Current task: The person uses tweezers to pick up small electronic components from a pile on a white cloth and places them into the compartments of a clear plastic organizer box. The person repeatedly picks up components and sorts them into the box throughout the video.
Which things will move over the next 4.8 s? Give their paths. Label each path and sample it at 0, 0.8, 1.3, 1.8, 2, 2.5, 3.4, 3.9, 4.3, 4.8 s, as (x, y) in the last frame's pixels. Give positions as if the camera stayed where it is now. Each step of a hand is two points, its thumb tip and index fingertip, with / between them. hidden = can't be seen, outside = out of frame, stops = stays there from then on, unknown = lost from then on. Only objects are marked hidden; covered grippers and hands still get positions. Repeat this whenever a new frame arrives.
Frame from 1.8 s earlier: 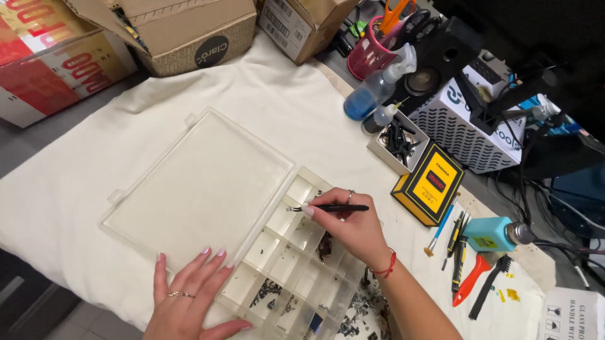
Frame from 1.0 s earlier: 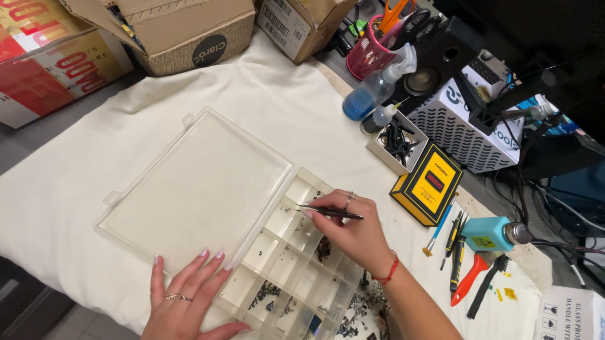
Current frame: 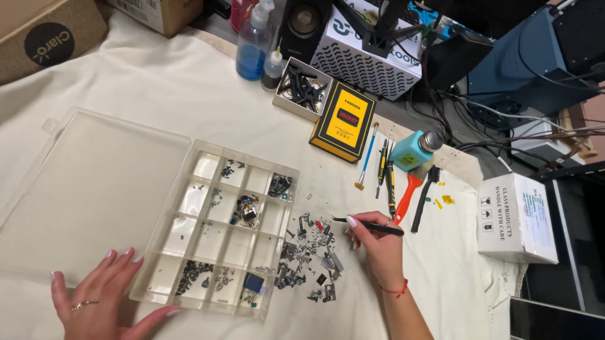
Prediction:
black curved tweezers: (370, 226) (365, 232) (359, 234) (363, 255) (360, 256) (356, 251) (352, 253) (357, 252) (290, 242) (228, 227)
left hand: (176, 309)/(137, 261) (173, 311)/(139, 263) (171, 307)/(135, 263) (171, 311)/(135, 264) (170, 312)/(134, 264) (171, 311)/(135, 262) (171, 310)/(136, 264) (173, 313)/(138, 264) (176, 315)/(140, 271) (181, 318)/(141, 275)
right hand: (350, 220)/(350, 221) (347, 228)/(346, 227) (339, 240)/(341, 228) (344, 256)/(346, 248) (341, 258)/(349, 252) (339, 255)/(343, 248) (336, 256)/(339, 251) (339, 257)/(346, 250) (270, 250)/(274, 242) (207, 239)/(211, 229)

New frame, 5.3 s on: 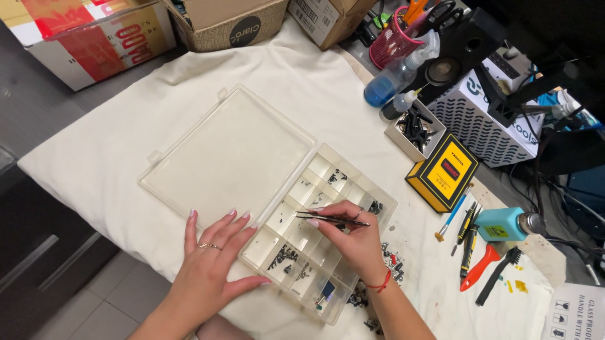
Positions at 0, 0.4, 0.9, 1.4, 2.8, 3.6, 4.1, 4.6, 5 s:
black curved tweezers: (333, 219) (360, 228) (426, 273) (441, 282) (435, 303) (432, 303) (433, 303) (437, 290) (384, 238)
left hand: (268, 281)/(254, 231) (268, 280)/(256, 229) (268, 274)/(258, 225) (267, 274)/(257, 224) (253, 258)/(236, 211) (252, 257)/(236, 213) (251, 258)/(233, 213) (256, 268)/(247, 217) (268, 277)/(257, 226)
right hand: (313, 222)/(318, 214) (336, 230)/(344, 221) (403, 267)/(415, 261) (421, 276)/(431, 272) (415, 294)/(422, 290) (413, 294)/(418, 292) (413, 294)/(418, 292) (413, 282)/(421, 279) (359, 235)/(366, 230)

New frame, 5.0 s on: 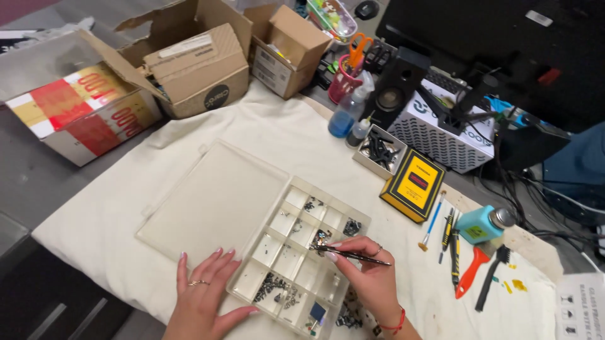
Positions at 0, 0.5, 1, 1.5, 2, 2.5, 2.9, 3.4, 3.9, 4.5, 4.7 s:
black curved tweezers: (354, 255) (291, 273) (285, 282) (376, 285) (443, 313) (431, 320) (430, 320) (425, 321) (426, 321) (432, 318) (423, 313)
left hand: (257, 312)/(241, 263) (259, 313)/(239, 265) (259, 311)/(240, 265) (255, 312)/(240, 264) (247, 308)/(229, 260) (227, 298)/(214, 256) (223, 296)/(214, 256) (219, 288)/(219, 255) (213, 279)/(220, 257) (247, 309)/(226, 260) (250, 310)/(233, 262)
right hand: (331, 256)/(336, 250) (275, 277)/(277, 271) (268, 286)/(269, 281) (355, 282)/(360, 276) (421, 306)/(427, 301) (411, 311)/(416, 307) (408, 314)/(411, 305) (407, 315)/(410, 310) (408, 315)/(409, 310) (419, 312)/(423, 313) (417, 310)/(424, 313)

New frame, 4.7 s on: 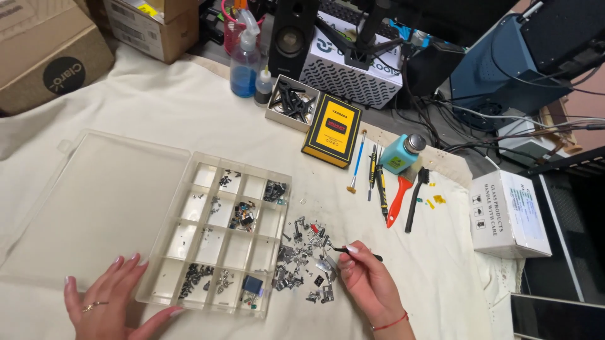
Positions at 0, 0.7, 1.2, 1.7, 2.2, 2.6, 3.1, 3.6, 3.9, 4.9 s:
black curved tweezers: (356, 252) (307, 214) (224, 215) (216, 226) (248, 225) (329, 234) (360, 253) (360, 255) (355, 252) (345, 262)
left hand: (178, 308)/(143, 265) (181, 312)/(145, 269) (183, 310)/(145, 270) (184, 312)/(145, 272) (183, 311)/(147, 269) (181, 313)/(148, 267) (178, 307)/(141, 266) (174, 306)/(137, 266) (163, 311)/(132, 268) (141, 291)/(128, 268)
right hand: (351, 251)/(357, 252) (298, 213)/(306, 214) (200, 221)/(205, 220) (194, 232)/(196, 231) (224, 226)/(229, 221) (309, 231)/(312, 228) (342, 248)/(344, 244) (343, 252)/(345, 249) (338, 253)/(339, 247) (327, 269)/(326, 261)

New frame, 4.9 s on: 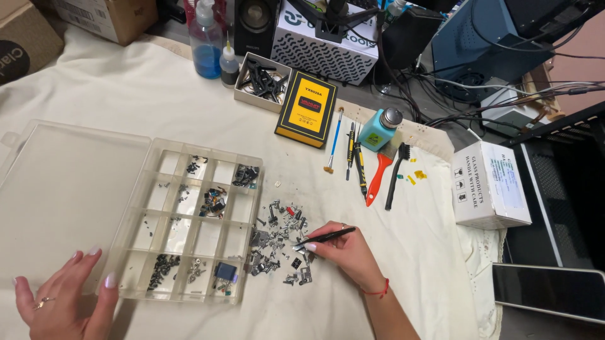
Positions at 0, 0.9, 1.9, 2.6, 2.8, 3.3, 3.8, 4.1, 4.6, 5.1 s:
black curved tweezers: (326, 237) (318, 228) (300, 230) (331, 212) (344, 202) (357, 201) (358, 201) (307, 228) (301, 231) (302, 232)
small square metal plate with cutouts: hidden hidden hidden (287, 221) (300, 206) (316, 208) stops
left hand: (112, 277)/(98, 255) (114, 278)/(104, 261) (114, 280)/(107, 262) stops
right hand: (308, 245)/(307, 238) (303, 234)/(303, 226) (283, 237)/(283, 233) (314, 214)/(315, 213) (330, 203)/(330, 203) (343, 202)/(344, 203) (341, 203)/(343, 199) (292, 234)/(295, 225) (287, 236)/(289, 232) (288, 237)/(289, 234)

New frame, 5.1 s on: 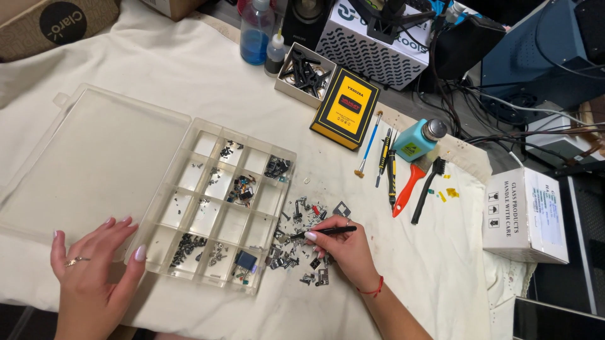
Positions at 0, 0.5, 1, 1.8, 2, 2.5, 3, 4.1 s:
black curved tweezers: (324, 232) (344, 225) (353, 223) (349, 226) (349, 225) (353, 222) (327, 237) (312, 246)
right hand: (310, 235)/(311, 232) (329, 227)/(331, 226) (339, 225)/(343, 225) (333, 229)/(339, 229) (333, 229)/(340, 229) (336, 224)/(341, 224) (310, 240)/(312, 231) (296, 247)/(297, 241)

